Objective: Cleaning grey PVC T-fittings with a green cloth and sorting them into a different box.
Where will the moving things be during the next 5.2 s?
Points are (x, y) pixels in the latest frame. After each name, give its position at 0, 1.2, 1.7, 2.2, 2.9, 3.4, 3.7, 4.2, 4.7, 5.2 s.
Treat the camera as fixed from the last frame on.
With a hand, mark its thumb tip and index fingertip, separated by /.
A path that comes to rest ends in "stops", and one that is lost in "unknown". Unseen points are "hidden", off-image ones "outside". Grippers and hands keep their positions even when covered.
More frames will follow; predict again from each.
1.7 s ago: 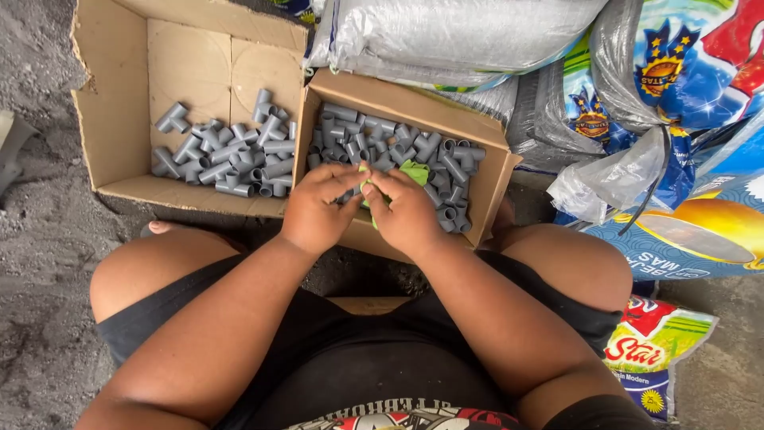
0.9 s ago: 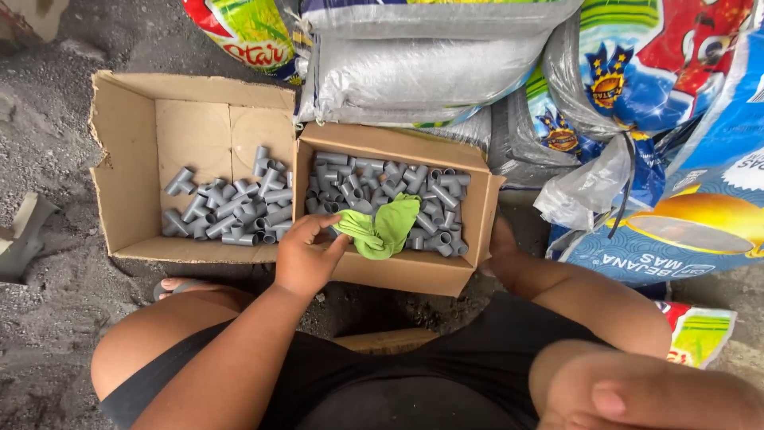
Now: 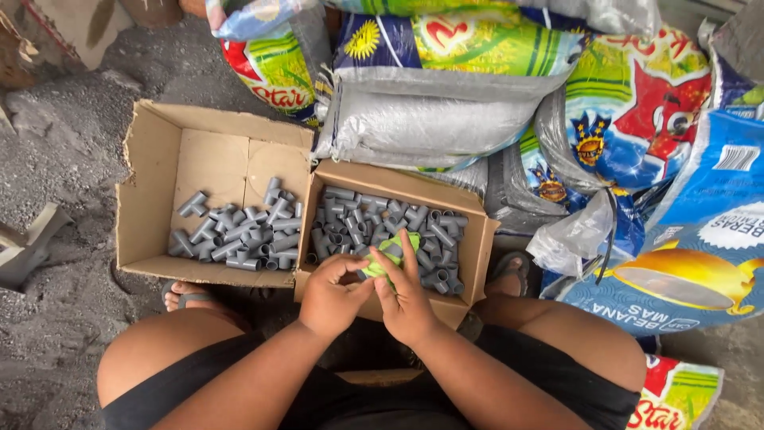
grey PVC T-fitting: (364, 270) (373, 259) (385, 259) (374, 253) (355, 264) (353, 256) (361, 258) (350, 249) stops
left hand: (375, 276)/(368, 260) (358, 246)/(365, 270) (378, 253)/(374, 243) (369, 247)/(365, 251) (359, 249)/(352, 252) (362, 256)/(349, 243) (368, 262)/(353, 243) (359, 254)/(343, 236) (365, 253)/(349, 241) (360, 246)/(344, 243)
right hand: (380, 273)/(374, 240) (368, 285)/(385, 239) (365, 272)/(379, 277) (366, 267)/(375, 267) (370, 254)/(370, 247) (366, 260)/(361, 245) (381, 247)/(379, 233) (369, 263)/(364, 244) (359, 285)/(369, 244) (351, 296)/(365, 253)

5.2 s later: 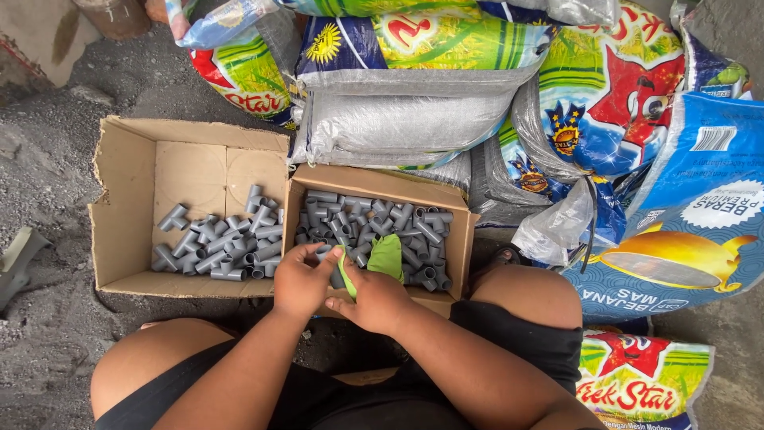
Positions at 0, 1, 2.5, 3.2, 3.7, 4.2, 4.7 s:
green cloth: (377, 259) (379, 263) (367, 248) (377, 250) (379, 252) (379, 257) (380, 258)
right hand: (332, 306)/(346, 260) (331, 311)/(348, 281) (362, 265)/(365, 230) (350, 277)/(345, 246) (348, 276)/(347, 262) (336, 301)/(347, 266) (338, 296)/(348, 258)

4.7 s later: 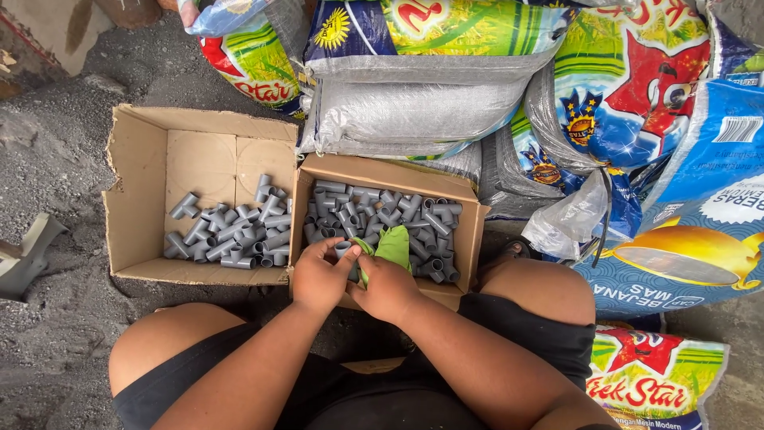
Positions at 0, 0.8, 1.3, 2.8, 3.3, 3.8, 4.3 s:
green cloth: (388, 248) (384, 249) (381, 254) (387, 252) (383, 258) (377, 266) (377, 270)
grey PVC T-fitting: (347, 253) (334, 233) (344, 235) (351, 254) (350, 262) (342, 256) (347, 262)
left hand: (357, 249)/(342, 243) (336, 238)/(323, 236) (349, 246)/(334, 244) (340, 242)/(356, 242) (364, 259)/(362, 254) (349, 253)/(344, 251) (358, 258)/(352, 253)
right hand: (345, 285)/(356, 248) (346, 286)/(352, 234) (344, 292)/(358, 230) (355, 294)/(355, 232) (357, 304)/(355, 241) (552, 234)/(535, 212) unknown

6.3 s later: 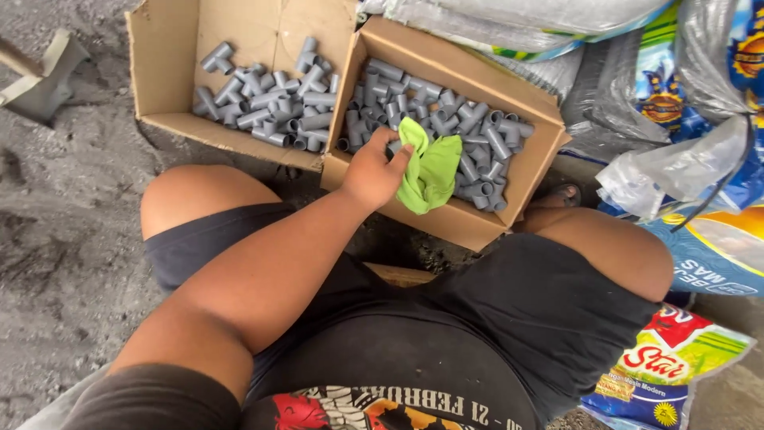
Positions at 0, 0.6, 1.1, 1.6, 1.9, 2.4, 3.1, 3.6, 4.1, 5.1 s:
green cloth: (427, 167) (425, 166) (433, 161) (427, 158) (419, 150) (429, 159) (432, 184) (445, 160) (438, 156) (454, 152)
grey PVC T-fitting: (395, 148) (396, 146) (406, 162) (399, 159) (396, 154) (406, 158) (425, 166) (407, 151) (404, 152) (430, 151)
left hand: (408, 147)/(404, 142) (408, 144)/(402, 140) (413, 156)/(412, 150) (400, 160)/(399, 149) (399, 164)/(387, 151) (409, 177)/(403, 156) (429, 180)/(432, 158) (410, 156)/(399, 140) (391, 145)/(390, 156) (418, 143)/(421, 151)

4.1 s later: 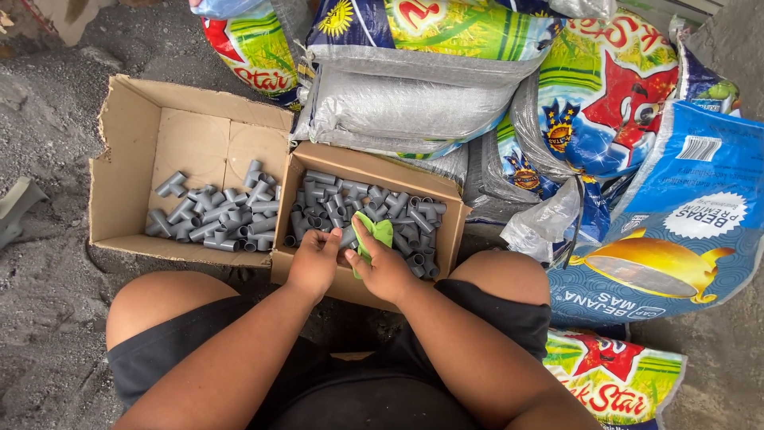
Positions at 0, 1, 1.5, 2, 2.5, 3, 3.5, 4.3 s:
grey PVC T-fitting: (346, 236) (367, 232) (355, 230) (364, 234) (342, 242) (328, 260) (355, 260) (354, 248)
left hand: (335, 232)/(337, 242) (357, 227)/(362, 234) (347, 217)/(359, 227) (365, 234)/(368, 220) (347, 256)/(326, 235) (336, 260)/(319, 244) (357, 256)/(358, 249) (354, 244)/(353, 238)
right hand: (347, 256)/(351, 217) (364, 265)/(374, 210) (356, 268)/(359, 207) (372, 269)/(372, 218) (351, 288)/(350, 229) (346, 280)/(347, 235) (360, 292)/(366, 246) (360, 277)/(361, 228)

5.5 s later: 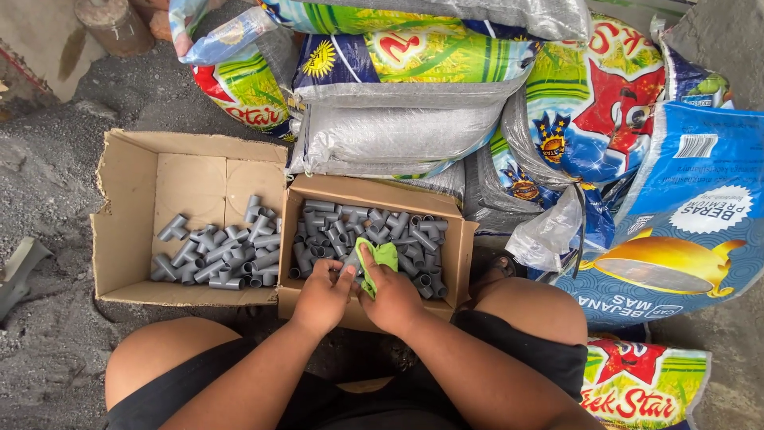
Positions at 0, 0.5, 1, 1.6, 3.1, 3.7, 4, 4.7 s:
green cloth: (377, 259) (374, 263) (378, 260) (376, 264) (373, 266) (373, 265) (375, 261) (376, 275)
grey PVC T-fitting: (352, 263) (356, 256) (352, 260) (353, 261) (348, 264) (355, 251) (354, 265) (360, 282)
left hand: (348, 269)/(343, 270) (338, 263)/(348, 271) (358, 276)/(351, 266) (359, 274)/(351, 261) (349, 264)/(347, 264) (341, 263)/(353, 271) (359, 281)/(350, 275) (353, 300)/(344, 299)
right hand: (356, 299)/(360, 248) (353, 310)/(347, 258) (357, 300)/(364, 244) (357, 303)/(370, 251) (356, 306)/(355, 253) (359, 310)/(354, 254) (360, 296)/(369, 240) (359, 294)/(358, 273)

